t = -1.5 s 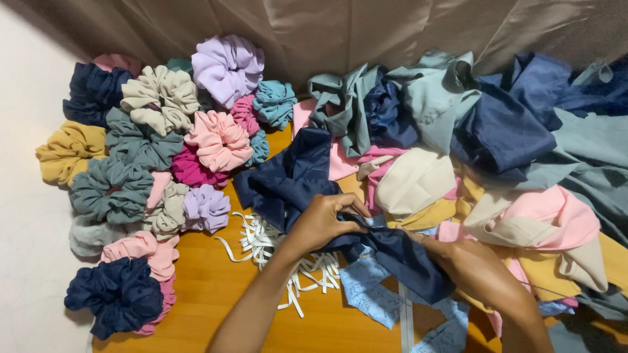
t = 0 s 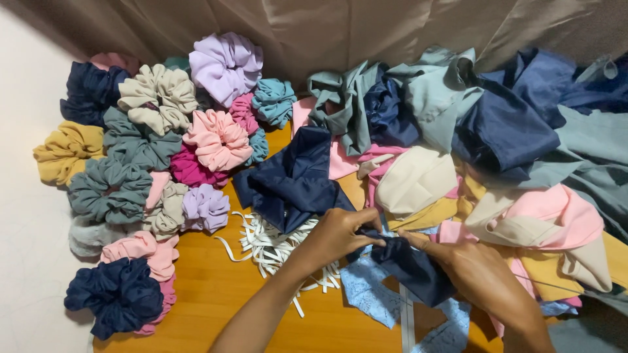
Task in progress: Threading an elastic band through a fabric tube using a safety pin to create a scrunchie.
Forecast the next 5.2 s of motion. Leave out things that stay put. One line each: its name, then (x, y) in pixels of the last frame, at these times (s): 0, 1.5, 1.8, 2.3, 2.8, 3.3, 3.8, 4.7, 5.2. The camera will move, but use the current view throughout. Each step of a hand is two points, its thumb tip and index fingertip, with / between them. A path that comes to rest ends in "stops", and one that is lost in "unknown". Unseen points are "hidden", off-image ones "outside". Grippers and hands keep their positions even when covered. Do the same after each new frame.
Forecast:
thin metal loop turner rod: (486, 263) (486, 264) (459, 249) (419, 227) (482, 258) (483, 261) (490, 262) (500, 252) (519, 253)
left hand: (384, 248)/(377, 232) (384, 250)/(384, 233) (372, 241)/(375, 229) (314, 210)/(312, 199) (390, 251)/(394, 221) (394, 251)/(379, 237) (386, 246)/(386, 235) (369, 237)/(409, 235) (378, 227)/(395, 226)
right hand: (453, 264)/(403, 233) (447, 263)/(401, 237) (434, 259)/(430, 239) (461, 253)/(441, 232) (409, 268)/(398, 219) (401, 259)/(397, 239) (411, 253)/(407, 242) (410, 258)/(412, 238) (441, 248)/(430, 234)

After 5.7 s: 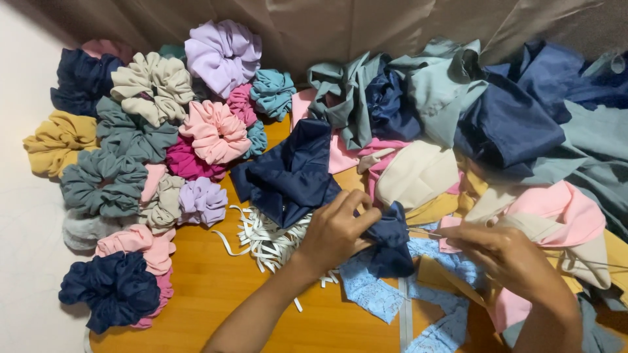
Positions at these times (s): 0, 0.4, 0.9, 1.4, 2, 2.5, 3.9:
thin metal loop turner rod: (510, 247) (509, 246) (508, 252) (511, 253) (516, 255) (500, 262) (470, 243)
left hand: (383, 238)/(371, 218) (372, 223)/(380, 228) (381, 237)/(382, 242) (389, 244)/(393, 246) (385, 267)/(386, 211) (392, 237)/(389, 247) (352, 212)/(357, 217)
right hand: (453, 251)/(436, 231) (451, 249)/(437, 230) (455, 258)/(434, 241) (443, 262)/(428, 247) (449, 254)/(462, 255) (435, 255)/(438, 251) (476, 253)/(459, 248)

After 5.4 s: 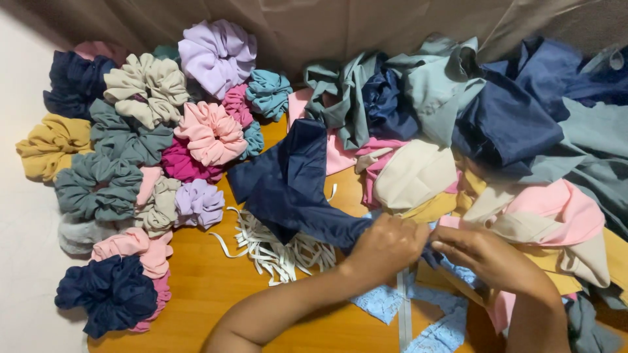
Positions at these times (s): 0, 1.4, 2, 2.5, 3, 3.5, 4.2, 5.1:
navy satin fabric tube: (309, 203) (347, 206) (329, 202) (328, 203) (318, 206) (358, 219) (373, 196) (328, 214)
left hand: (408, 221)/(409, 234) (335, 199)/(348, 194) (404, 241)/(434, 211) (366, 213)/(372, 211) (403, 247)/(430, 231) (299, 214)/(321, 188) (352, 218)/(350, 148) (411, 222)/(414, 227)
right hand: (438, 251)/(434, 253) (475, 241)/(475, 250) (448, 245)/(439, 244) (454, 244)/(442, 243) (447, 259)/(420, 214) (504, 259)/(478, 239) (528, 246)/(498, 229) (470, 258)/(455, 211)

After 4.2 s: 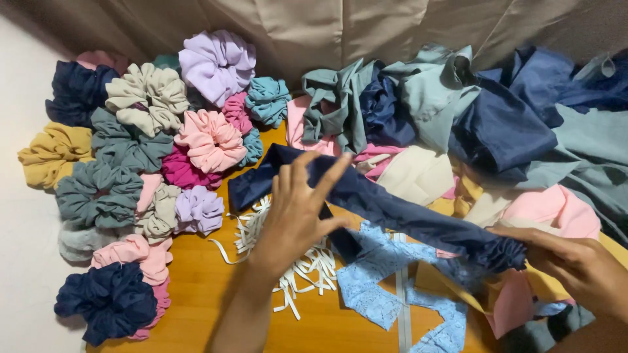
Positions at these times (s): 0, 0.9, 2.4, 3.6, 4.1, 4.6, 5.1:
navy satin fabric tube: (373, 201) (328, 219) (336, 242) (382, 227) (352, 251) (375, 222) (339, 231)
left hand: (352, 223)/(350, 154) (411, 227)/(414, 232) (430, 245)/(434, 237) (334, 237)/(335, 202) (414, 238)/(418, 252) (352, 211)/(355, 215) (371, 256)/(435, 210)
right hand: (528, 250)/(498, 233) (470, 263)/(455, 216) (468, 263)/(475, 259) (504, 252)/(476, 227) (479, 267)/(445, 243) (495, 246)/(471, 233) (474, 252)/(448, 231)

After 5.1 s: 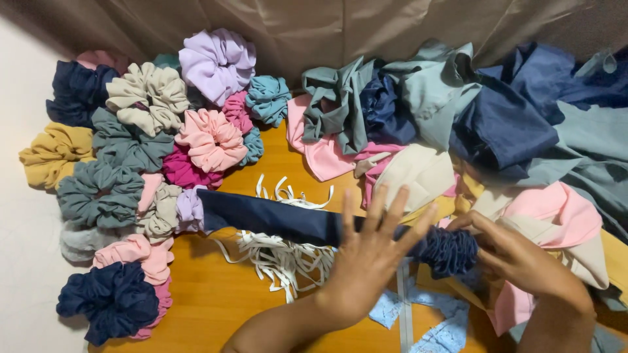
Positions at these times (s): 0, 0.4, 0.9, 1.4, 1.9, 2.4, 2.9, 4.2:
navy satin fabric tube: (339, 228) (382, 224) (394, 222) (363, 229) (392, 219) (416, 191) (420, 190) (423, 186)
left hand: (371, 254)/(434, 207) (358, 210)/(365, 209) (356, 242)/(355, 177) (404, 225)/(407, 232) (416, 258)/(426, 221) (307, 154)/(300, 150) (312, 157)/(303, 166) (298, 158)/(282, 158)
right hand: (474, 249)/(447, 228) (487, 242)/(455, 222) (490, 240)/(467, 227) (466, 253)/(427, 211) (498, 252)/(448, 221) (513, 234)/(486, 206) (517, 230)/(492, 204) (526, 228)/(505, 205)

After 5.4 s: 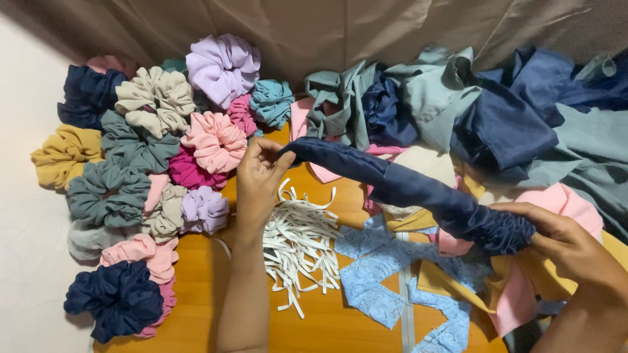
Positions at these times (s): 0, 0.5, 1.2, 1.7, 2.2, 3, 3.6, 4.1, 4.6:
navy satin fabric tube: (417, 188) (394, 178) (362, 176) (323, 209) (290, 201) (350, 219) (337, 187) (345, 185) (351, 199)
thin metal loop turner rod: hidden (519, 225) (499, 251) (474, 248) (478, 257) (474, 230) stops
left hand: (291, 153)/(280, 149) (262, 155)/(255, 158) (272, 150)/(262, 148) (260, 150)/(256, 150) (184, 158)/(191, 160) (341, 172)/(335, 168) (254, 150)/(246, 151) (270, 154)/(271, 149) (254, 182)/(246, 173)
right hand: (518, 232)/(496, 208) (532, 240)/(516, 221) (569, 286)/(546, 279) (532, 274)/(512, 267) (561, 288)/(545, 283) (393, 246)/(394, 199) (381, 237)/(387, 228) (390, 238)/(398, 231) (426, 242)/(427, 232)

